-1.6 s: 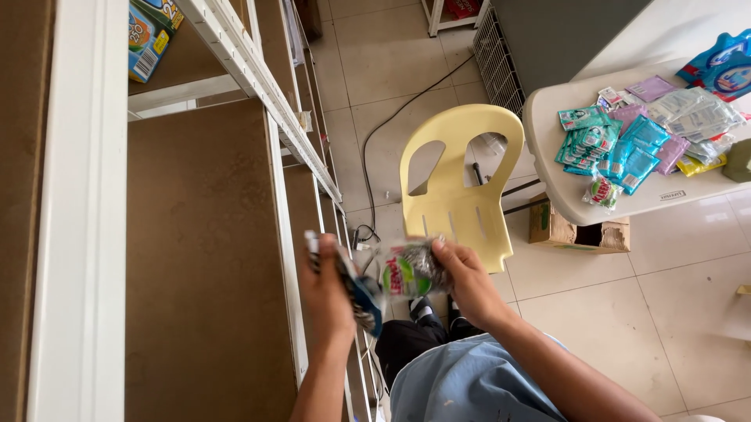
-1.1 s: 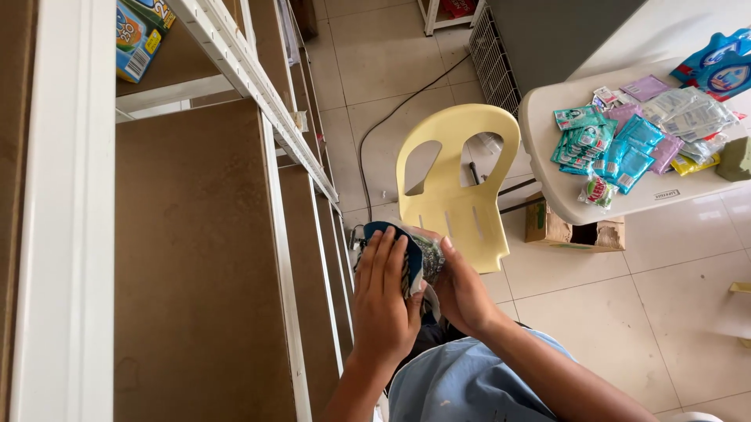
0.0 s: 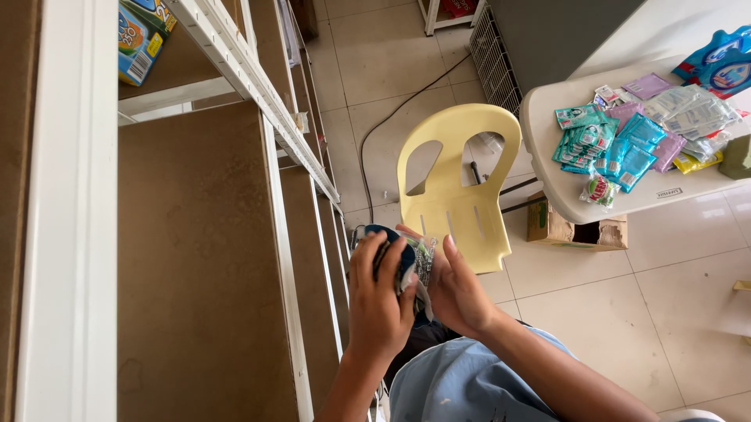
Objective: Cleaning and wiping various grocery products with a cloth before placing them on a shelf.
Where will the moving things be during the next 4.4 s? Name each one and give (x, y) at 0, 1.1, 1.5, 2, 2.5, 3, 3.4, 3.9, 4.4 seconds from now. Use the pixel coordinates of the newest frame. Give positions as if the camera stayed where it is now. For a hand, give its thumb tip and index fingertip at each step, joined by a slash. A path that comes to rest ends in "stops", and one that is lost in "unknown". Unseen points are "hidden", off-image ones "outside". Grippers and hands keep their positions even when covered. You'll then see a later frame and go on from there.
blue and zebra-striped cloth: (390, 260) (400, 257) (401, 259) (401, 263) (391, 265) (383, 267) (378, 270) (376, 288) (377, 292)
Kleenol steel scourer packet: (420, 260) hidden hidden (439, 240) (433, 245) (427, 255) (421, 263) (415, 273) (412, 272)
left hand: (416, 277)/(404, 242) (434, 295)/(430, 255) (443, 294)/(437, 257) (439, 298)/(435, 273) (416, 285)/(413, 266) (444, 292)/(437, 264) (438, 285)/(430, 256) (371, 253)/(382, 251) (373, 258)/(377, 265)
right hand: (450, 237)/(399, 231) (459, 228)/(397, 245) (464, 223)/(402, 237) (484, 211)/(415, 217) (481, 212)/(416, 211) (449, 248)/(401, 257) (454, 251)/(401, 256) (429, 267)/(407, 243) (430, 265)/(408, 247)

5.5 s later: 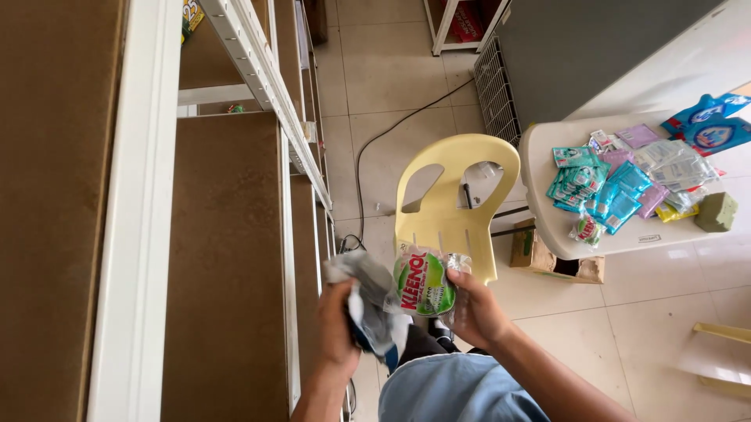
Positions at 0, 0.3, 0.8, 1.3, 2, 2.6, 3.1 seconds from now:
blue and zebra-striped cloth: (370, 305) (334, 287) (377, 284) (391, 286) (354, 310) (378, 302) (376, 292)
Kleenol steel scourer packet: (427, 282) (406, 285) (416, 272) (428, 255) (402, 284) (57, 224) outside
left hand: (350, 284)/(363, 274) (321, 288)/(327, 261) (419, 304)/(403, 268) (422, 333)/(421, 316) (346, 269)/(345, 267) (368, 266)/(375, 264) (370, 269)/(374, 269)
right hand: (452, 272)/(419, 262) (429, 277)/(406, 262) (453, 260)/(389, 264) (477, 238)/(404, 243) (425, 273)/(400, 251) (87, 184)/(77, 111) outside

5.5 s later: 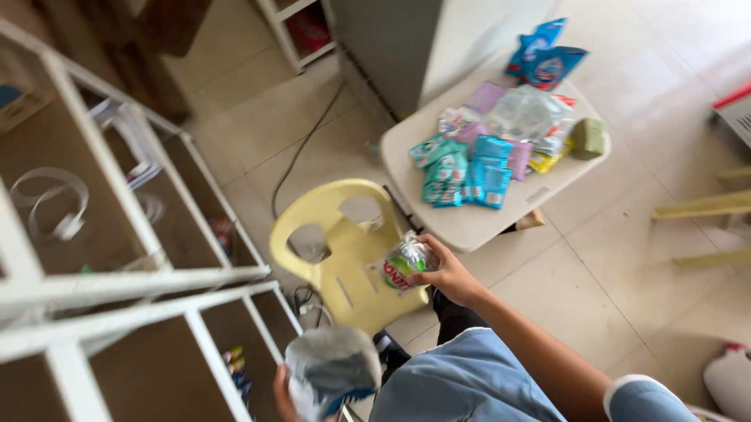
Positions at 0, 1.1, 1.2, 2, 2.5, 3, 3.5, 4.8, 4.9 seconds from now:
Kleenol steel scourer packet: (405, 265) (303, 397) (304, 393) outside outside (302, 417) (285, 414) (280, 380) (286, 383)
right hand: (410, 276)/(411, 242) (304, 354)/(304, 350) (305, 345)/(306, 341) (271, 406)/(269, 399) (269, 401)/(272, 396) (278, 368)/(282, 362) (276, 370)/(276, 363) (292, 378)/(270, 365) (294, 384)/(270, 368)

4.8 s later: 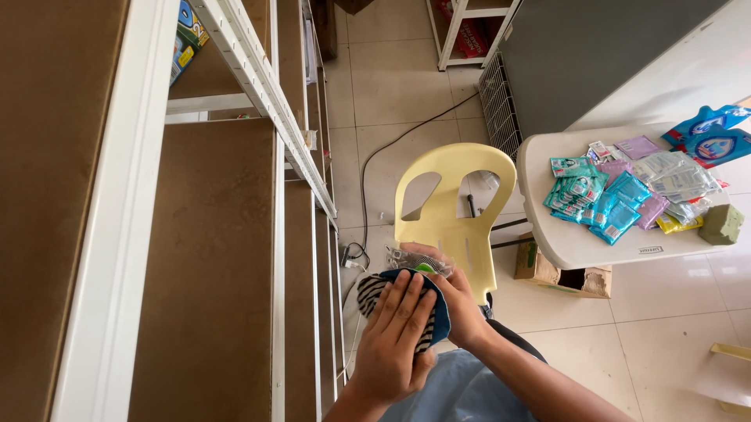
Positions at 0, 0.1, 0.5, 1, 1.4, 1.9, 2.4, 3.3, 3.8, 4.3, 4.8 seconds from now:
blue and zebra-striped cloth: (405, 307) (401, 306) (397, 301) (396, 301) (385, 299) (381, 315) (376, 312) (390, 308) (382, 302) (381, 303) (392, 308)
Kleenol steel scourer packet: (420, 265) (426, 269) (425, 289) (426, 287) (423, 302) (409, 316) (408, 311) hidden hidden (421, 291) (401, 260)
left hand: (426, 339)/(427, 293) (421, 335)/(419, 287) (414, 327)/(406, 281) (408, 326)/(398, 280) (400, 322)/(392, 276) (380, 294)/(377, 267) (382, 290)/(374, 286) (399, 336)/(404, 298) (403, 329)/(404, 280) (410, 334)/(410, 283) (424, 343)/(427, 294)
right hand: (426, 270)/(406, 253) (428, 275)/(406, 255) (425, 288)/(395, 262) (425, 285)/(396, 262) (420, 292)/(393, 267) (408, 310)/(387, 291) (409, 276)/(403, 291) (407, 291)/(395, 271) (412, 298)/(399, 264) (426, 282)/(397, 267) (430, 274)/(402, 263)

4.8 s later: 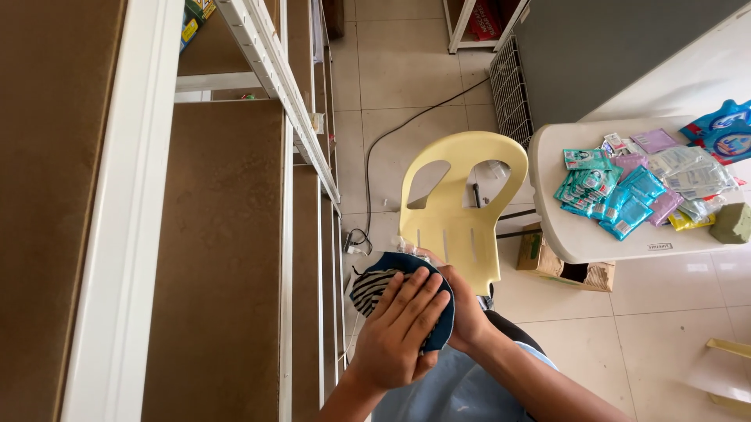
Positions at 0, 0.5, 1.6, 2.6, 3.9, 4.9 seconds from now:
blue and zebra-striped cloth: (402, 299) (398, 291) (407, 288) (398, 291) (418, 288) (378, 298)
Kleenol steel scourer packet: (411, 250) hidden hidden (429, 300) hidden (410, 297)
left hand: (435, 337)/(439, 286) (428, 323)/(429, 276) (438, 320)/(429, 264) (404, 297)/(397, 256) (448, 311)/(431, 261) (381, 260)/(386, 277)
right hand: (441, 265)/(412, 252) (444, 254)/(405, 256) (452, 246)/(403, 253) (442, 271)/(405, 280) (457, 258)/(418, 256) (422, 327)/(403, 274)

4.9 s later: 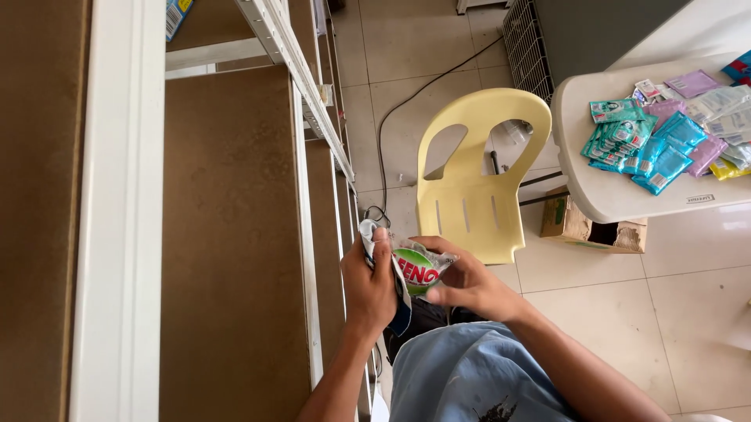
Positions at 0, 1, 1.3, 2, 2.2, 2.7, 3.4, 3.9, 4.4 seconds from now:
blue and zebra-striped cloth: (385, 272) (422, 265) (414, 256) (418, 257) (416, 261) (406, 257) (420, 259) (389, 270) (406, 273)
Kleenol steel scourer packet: (417, 268) (446, 249) (454, 244) hidden hidden hidden hidden (430, 245) (434, 244)
left hand: (385, 233)/(392, 251) (466, 286)/(447, 234) (453, 273)/(429, 225) (452, 280)/(439, 230) (460, 284)/(447, 234) (456, 281)/(425, 229) (435, 254)/(418, 218) (402, 236)/(401, 240) (412, 265)/(403, 242)
right hand: (430, 298)/(409, 247) (479, 237)/(423, 239) (479, 233)/(425, 226) (483, 226)/(418, 225) (479, 224)/(412, 229) (469, 233)/(409, 237) (469, 237)/(407, 240) (452, 237)/(429, 219) (453, 222)/(408, 226)

